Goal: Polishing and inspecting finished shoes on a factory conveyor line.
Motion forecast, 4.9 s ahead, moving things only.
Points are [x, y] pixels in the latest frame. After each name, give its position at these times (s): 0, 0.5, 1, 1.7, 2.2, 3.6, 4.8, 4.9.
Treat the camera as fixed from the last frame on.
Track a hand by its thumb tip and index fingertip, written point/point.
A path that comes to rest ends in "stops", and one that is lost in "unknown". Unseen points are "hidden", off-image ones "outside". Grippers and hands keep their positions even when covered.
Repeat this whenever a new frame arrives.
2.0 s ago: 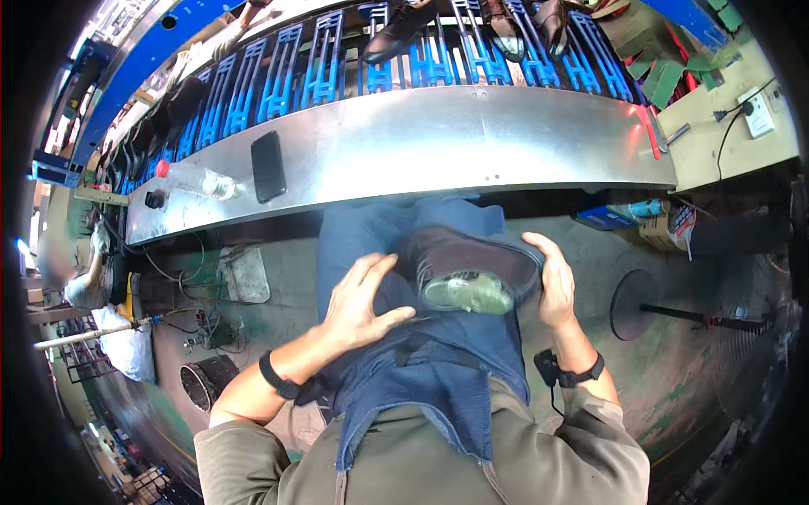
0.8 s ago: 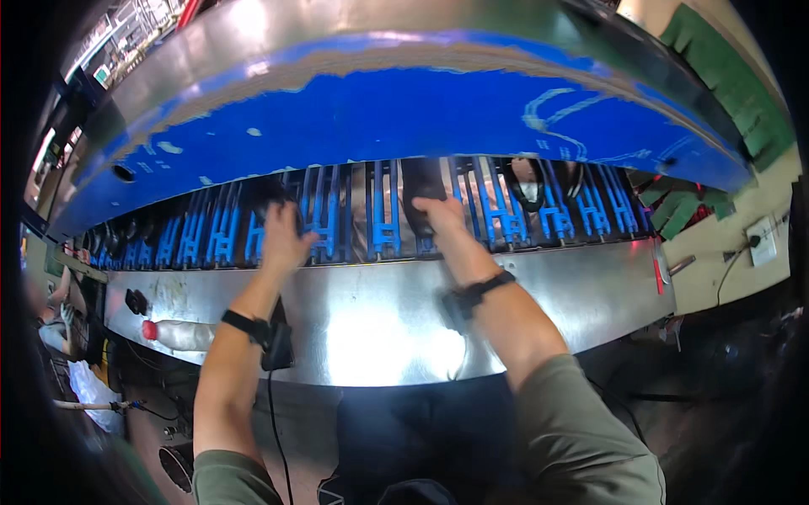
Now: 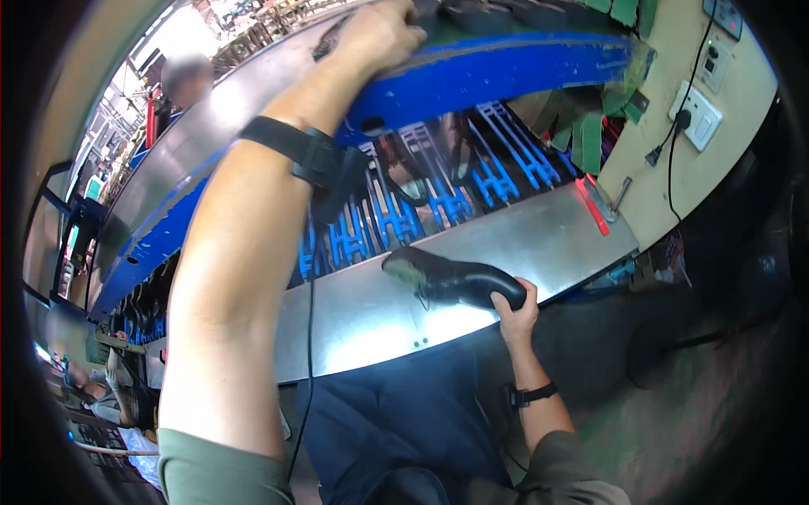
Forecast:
black leather shoe: [455, 280] [478, 293] outside [383, 461] outside outside [263, 486] [260, 483]
black rubber sole: [331, 40] [363, 282] [338, 434] [311, 451] [286, 461] [308, 461] [285, 385] [319, 411]
left hand: [420, 29]/[408, 14] [345, 408]/[353, 409] [324, 422]/[302, 410] [243, 409]/[286, 390] [256, 457]/[310, 443] [332, 502]/[293, 451] [309, 454]/[301, 412] [298, 450]/[299, 413]
right hand: [492, 294]/[516, 278] [507, 284]/[529, 273] [398, 422]/[400, 396] [451, 416]/[424, 426] [366, 490]/[351, 458] [374, 485]/[360, 458] [359, 455]/[361, 448] [352, 464]/[361, 455]

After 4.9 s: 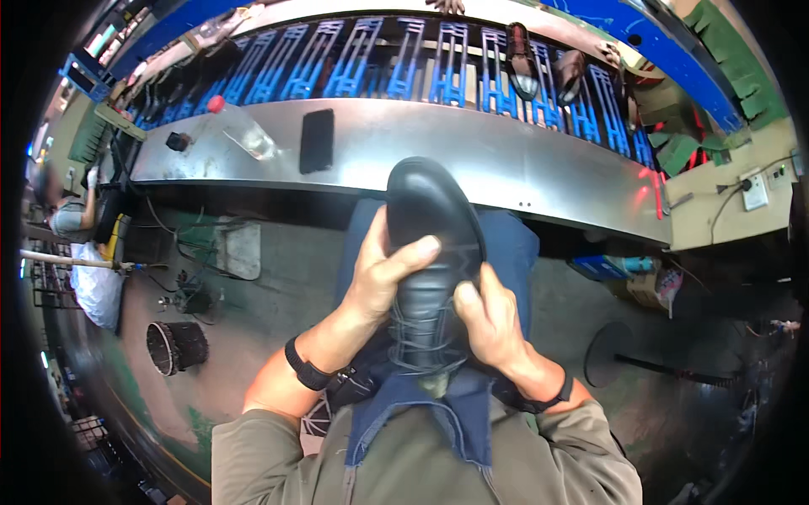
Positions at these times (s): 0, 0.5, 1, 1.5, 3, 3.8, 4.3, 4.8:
black leather shoe: [431, 265] [408, 295] [443, 300] [446, 308] [429, 310] [476, 230] [471, 205] [482, 195]
black rubber sole: [465, 208] [456, 279] [500, 314] [497, 304] [461, 269] [476, 287] [474, 249] [483, 226]
left hand: [434, 245]/[426, 206] [394, 255]/[420, 234] [432, 280]/[451, 241] [427, 296]/[456, 255] [404, 241]/[438, 235] [450, 288]/[444, 237] [472, 251]/[459, 222] [483, 222]/[477, 193]
right hand: [461, 291]/[462, 286] [431, 269]/[436, 219] [471, 256]/[465, 201] [485, 253]/[458, 220] [460, 321]/[479, 264] [454, 246]/[461, 190] [489, 249]/[494, 212] [492, 229]/[500, 194]

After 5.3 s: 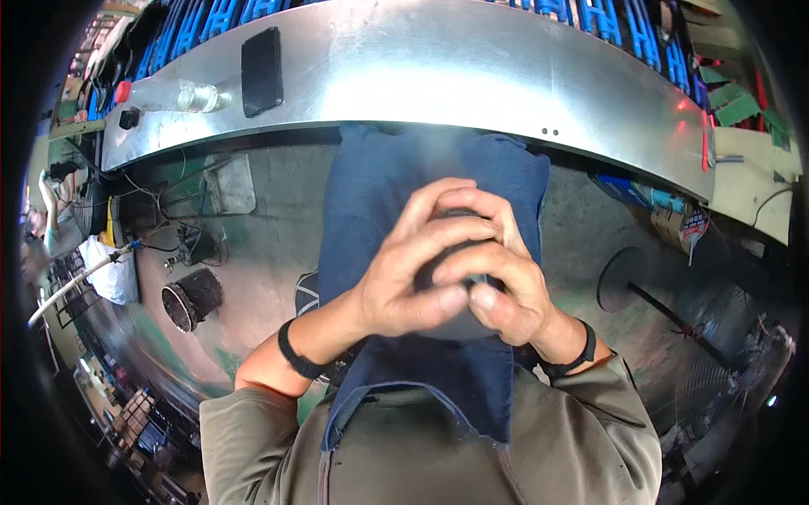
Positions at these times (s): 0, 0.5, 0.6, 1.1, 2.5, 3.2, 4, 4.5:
black leather shoe: [458, 259] [511, 309] [533, 381] [465, 300] [530, 302] [541, 122] outside outside
black rubber sole: [460, 316] [488, 331] [501, 395] [473, 217] [542, 253] [572, 171] hidden hidden
black leather shoe: outside outside outside outside outside outside outside [557, 72]
left hand: [462, 297]/[481, 219] [462, 324]/[464, 231] [463, 310]/[492, 246] [464, 283]/[428, 185] [427, 303]/[425, 236] [504, 171]/[513, 107] [407, 11]/outside unknown
right hand: [472, 295]/[438, 266] [624, 329]/[536, 256] [652, 297]/[604, 203] [465, 285]/[495, 176] [594, 281]/[565, 255] [634, 121]/[584, 108] [577, 34]/[548, 19] [552, 132]/[577, 113]

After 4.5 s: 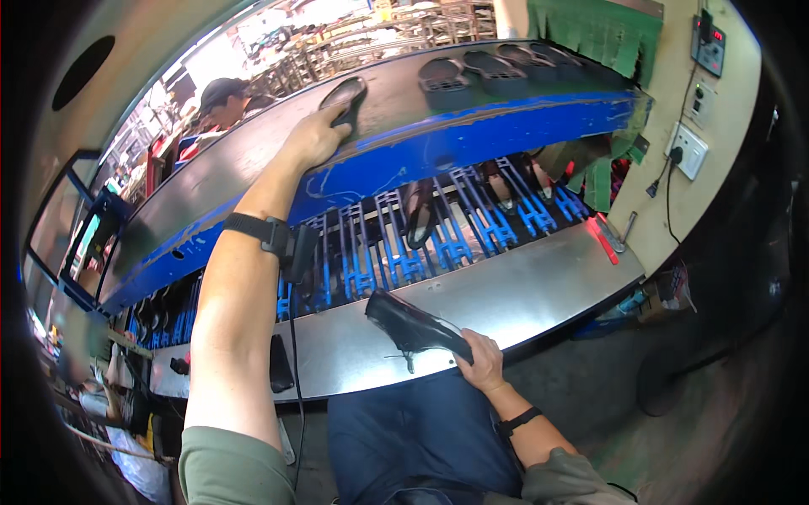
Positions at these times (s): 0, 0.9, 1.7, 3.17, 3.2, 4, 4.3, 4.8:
black leather shoe: [415, 328] outside outside outside outside [386, 501] [372, 504] outside
black rubber sole: [343, 102] [374, 445] [359, 469] [371, 477] [371, 478] [411, 437] [423, 426] [399, 409]
left hand: [350, 127]/[343, 110] [338, 428]/[315, 413] [288, 441]/[346, 436] [339, 483]/[387, 468] [340, 485]/[388, 469] [423, 488]/[385, 432] [408, 468]/[395, 427] [411, 476]/[355, 414]
right hand: [457, 353]/[465, 332] [435, 410]/[438, 385] [445, 454]/[418, 458] [434, 489]/[412, 487] [434, 489]/[412, 488] [467, 436]/[429, 447] [470, 428]/[427, 442] [456, 429]/[411, 435]

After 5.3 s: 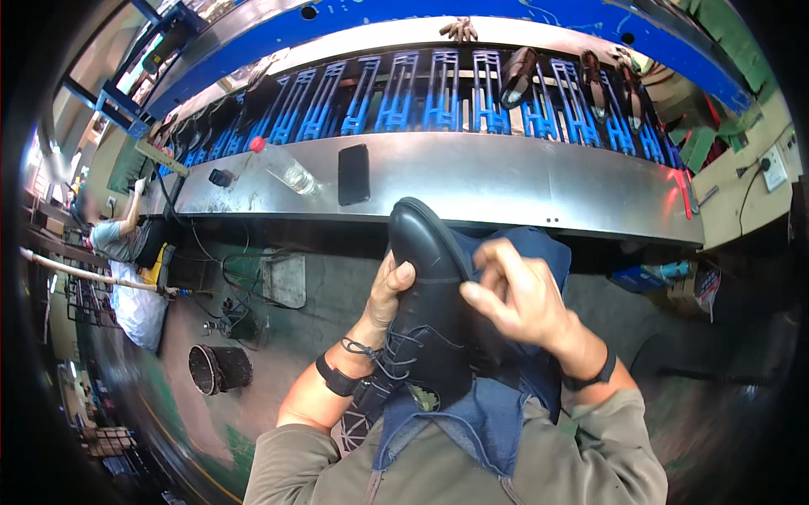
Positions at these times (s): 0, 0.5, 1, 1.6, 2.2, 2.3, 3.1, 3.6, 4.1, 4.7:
black leather shoe: [427, 303] [454, 312] [454, 321] [484, 301] [490, 235] [492, 215] [493, 182] [511, 244] [539, 264] [495, 273]
black rubber sole: [465, 278] [503, 336] [503, 358] [493, 333] [485, 313] [482, 296] [487, 253] [506, 309] [480, 294] [541, 288]
left hand: [410, 265]/[438, 241] [447, 258]/[429, 204] [413, 254]/[443, 244] [435, 238]/[449, 234] [489, 316]/[483, 277] [487, 290]/[473, 246] [480, 254]/[475, 220] [499, 346]/[476, 281] [486, 281]/[455, 204] [448, 253]/[475, 246]
right hand: [466, 291]/[480, 261] [455, 257]/[453, 214] [451, 305]/[462, 250] [479, 338]/[479, 303] [470, 254]/[480, 223] [481, 251]/[492, 221] [495, 252]/[505, 222] [500, 254]/[492, 260] [556, 312]/[522, 251] [504, 329]/[526, 251]

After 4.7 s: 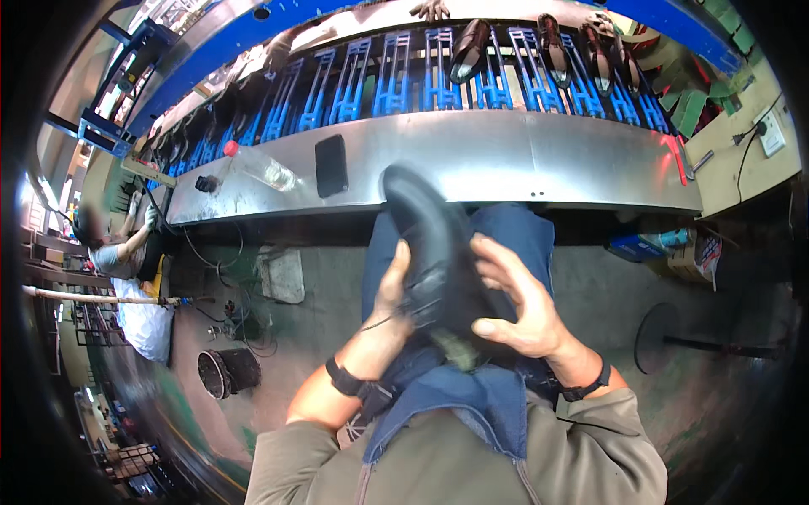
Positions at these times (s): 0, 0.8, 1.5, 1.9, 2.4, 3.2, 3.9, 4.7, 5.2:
black leather shoe: [437, 265] [541, 263] [548, 223] [545, 204] [401, 92] [389, 37] hidden hidden hidden
black rubber sole: [510, 271] [579, 259] [570, 242] hidden hidden hidden hidden hidden hidden
black leather shoe: [469, 50] [469, 50] [469, 50] [469, 50] [469, 50] [546, 105] [565, 125] [606, 250] [546, 304]
black rubber sole: hidden hidden hidden hidden hidden outside outside [432, 276] [422, 278]
left hand: [404, 242]/[438, 231] [464, 302]/[468, 287] [505, 293]/[502, 241] [504, 296]/[476, 235] [405, 74]/[394, 80] [503, 103]/[508, 61] outside [418, 262]/[399, 243] [372, 222]/[405, 203]
right hand: [468, 318]/[487, 234] [593, 243]/[562, 244] [582, 225]/[555, 224] [581, 184]/[547, 179] [476, 101]/[494, 86] [570, 157]/[569, 127] [566, 188]/[579, 169] [599, 176]/[605, 150] [573, 287]/[531, 294]

